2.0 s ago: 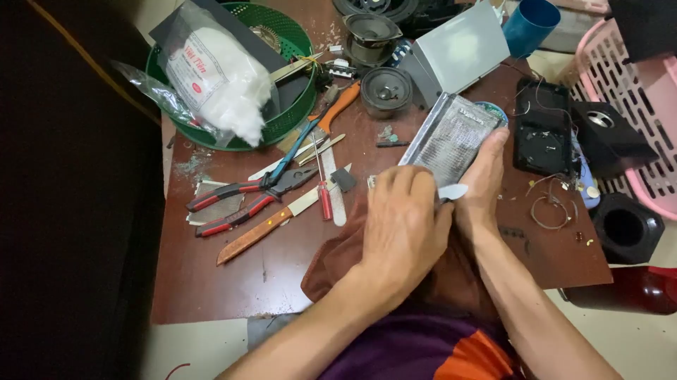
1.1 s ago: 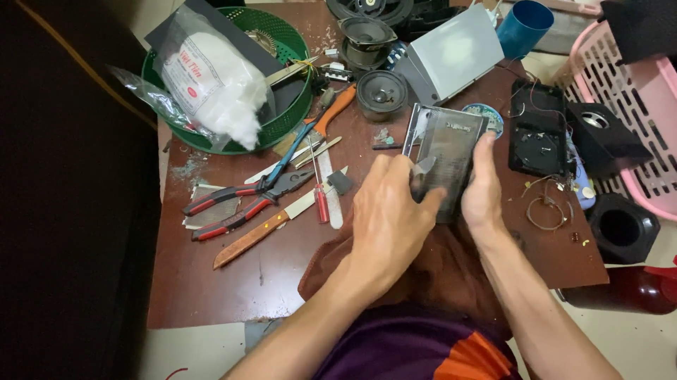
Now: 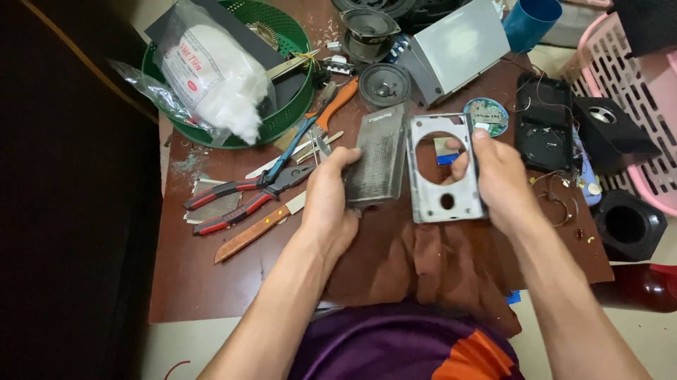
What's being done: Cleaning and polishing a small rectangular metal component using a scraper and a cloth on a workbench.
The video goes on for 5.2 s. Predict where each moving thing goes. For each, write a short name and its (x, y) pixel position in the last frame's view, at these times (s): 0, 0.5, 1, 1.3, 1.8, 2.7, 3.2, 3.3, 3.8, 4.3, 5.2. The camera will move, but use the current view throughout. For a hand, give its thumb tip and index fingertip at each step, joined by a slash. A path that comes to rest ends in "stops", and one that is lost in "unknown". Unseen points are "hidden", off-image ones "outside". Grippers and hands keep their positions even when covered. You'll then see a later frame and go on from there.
perforated metal speaker grille: (378, 155) (395, 148) (388, 161) (383, 171) (406, 151) (405, 169) (402, 166) stops
silver speaker faceplate with round holes: (446, 169) (481, 186) (503, 178) stops
flat metal prying tool: (320, 146) (342, 157) (346, 168) (348, 171) (329, 144) (334, 150) stops
double-edged razor blade: (371, 181) (371, 181) (371, 181) (371, 181) (371, 181) (369, 169) (372, 161) (372, 164) (374, 158) (377, 163) (377, 168)
left hand: (365, 151)/(361, 156) (381, 173)/(353, 179) (384, 179)/(353, 185) (379, 176)/(365, 190) (339, 169)/(324, 144) (370, 183)/(363, 173) (376, 170)/(377, 159) (374, 172)/(374, 158) (380, 164)/(377, 163) (382, 171)/(377, 172) (383, 177)/(378, 176)
right hand: (471, 129)/(446, 169) (479, 140)/(479, 143) (374, 205)/(412, 142) (420, 208)/(408, 157) (433, 187)/(426, 147) (434, 200)/(432, 155) (418, 225)/(420, 151) (402, 221)/(421, 155) (392, 202)/(418, 155) stops

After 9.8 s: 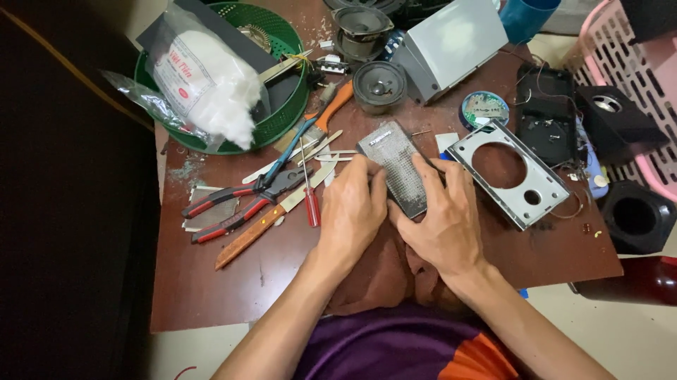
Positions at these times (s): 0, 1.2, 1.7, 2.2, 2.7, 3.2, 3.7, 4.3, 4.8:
double-edged razor blade: (376, 167) (377, 163) (378, 165) (377, 160) (370, 153) (369, 153) (371, 156) (365, 149) (362, 158)
left hand: (382, 176)/(378, 175) (381, 173)/(378, 172) (383, 175)/(379, 173) (381, 170)/(380, 169) (375, 161)/(370, 162) (373, 162)/(370, 163) (376, 165)/(374, 164) (372, 157)/(366, 159) (369, 166)/(362, 154)

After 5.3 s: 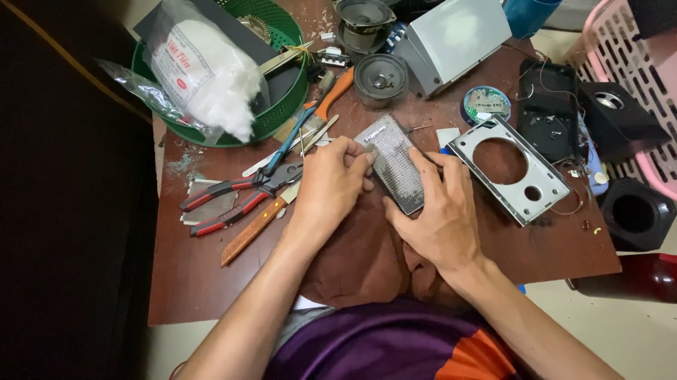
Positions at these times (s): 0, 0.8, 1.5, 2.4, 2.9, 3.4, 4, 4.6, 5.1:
double-edged razor blade: (369, 152) (368, 156) (367, 155) (372, 162) (367, 157) (366, 150) (349, 143) (346, 174) (346, 174)
wooden-handled knife: (277, 205) (277, 205) (277, 205) (277, 205) (277, 205) (277, 205) (277, 205) (277, 205) (296, 199)
left hand: (371, 159)/(372, 162) (376, 165)/(370, 169) (371, 161)/(370, 165) (377, 171)/(371, 173) (373, 165)/(368, 167) (372, 160)/(367, 162) (347, 151)/(339, 145) (320, 171)/(315, 164) (317, 180)/(302, 189)

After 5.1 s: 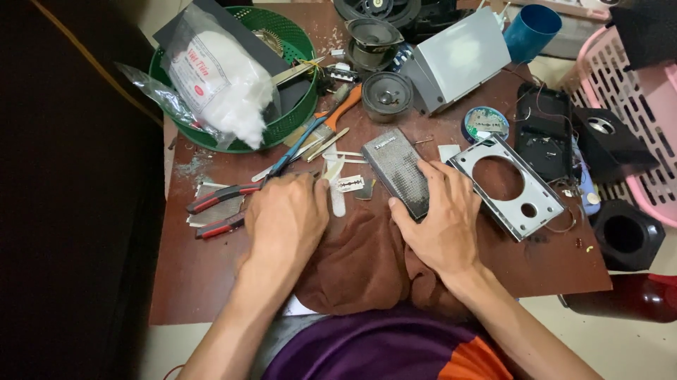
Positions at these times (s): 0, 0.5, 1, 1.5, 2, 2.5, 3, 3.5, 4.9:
wooden-handled knife: (301, 206) (300, 221) (290, 185) stops
left hand: (323, 189)/(307, 196) (333, 199)/(325, 187) (358, 182)/(359, 179) (381, 174)/(370, 179) (373, 172)/(364, 180) (376, 178)/(370, 189) stops
right hand: (394, 202)/(418, 164) (395, 203)/(428, 162) (393, 196)/(424, 150) stops

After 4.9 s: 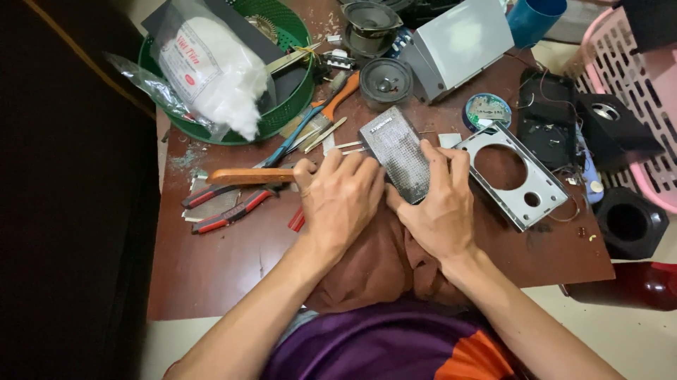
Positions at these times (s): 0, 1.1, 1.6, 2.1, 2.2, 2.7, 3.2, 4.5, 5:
wooden-handled knife: (288, 175) (289, 174) (289, 173) (291, 174) (292, 173) (293, 173) (289, 165) (296, 168) (301, 170)
left hand: (374, 168)/(368, 180) (378, 163)/(369, 177) (375, 160)/(368, 171) (377, 160)/(371, 174) (378, 167)/(372, 182) (379, 164)/(373, 178) (378, 154)/(369, 169) (383, 159)/(377, 173) (386, 164)/(380, 177)

